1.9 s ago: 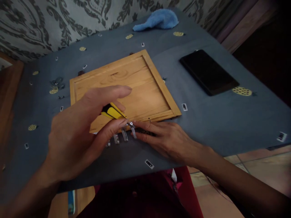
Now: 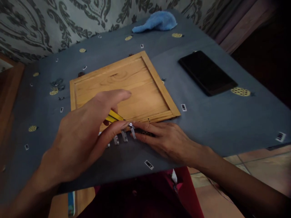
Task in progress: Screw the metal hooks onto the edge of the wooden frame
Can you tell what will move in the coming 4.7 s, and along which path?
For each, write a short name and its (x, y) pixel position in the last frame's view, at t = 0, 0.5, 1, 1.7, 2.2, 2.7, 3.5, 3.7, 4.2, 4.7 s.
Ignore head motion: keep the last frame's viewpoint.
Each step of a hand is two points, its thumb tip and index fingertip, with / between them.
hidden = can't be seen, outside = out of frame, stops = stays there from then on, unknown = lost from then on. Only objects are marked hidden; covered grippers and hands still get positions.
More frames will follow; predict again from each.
yellow and black screwdriver: (114, 117) (112, 119) (115, 115) (118, 115) (117, 119) (118, 119) (121, 119) (122, 116) hidden hidden
left hand: (123, 118)/(128, 93) (122, 121)/(133, 93) (120, 121)/(127, 91) (125, 117)/(130, 98) (129, 120)/(138, 106) unknown

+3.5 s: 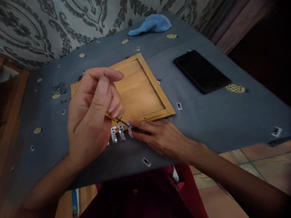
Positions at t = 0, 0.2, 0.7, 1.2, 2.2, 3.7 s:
yellow and black screwdriver: (110, 117) (109, 114) hidden hidden hidden (129, 118)
left hand: (107, 73)/(124, 83) (117, 56)/(144, 92) (138, 91)/(159, 115) (139, 95)/(155, 113) (142, 99)/(157, 122) (133, 147)/(125, 120)
right hand: (144, 136)/(130, 133) (144, 137)/(130, 134) (143, 136)/(131, 134) (143, 136)/(130, 134) (142, 136)/(130, 135) (119, 131)/(118, 128)

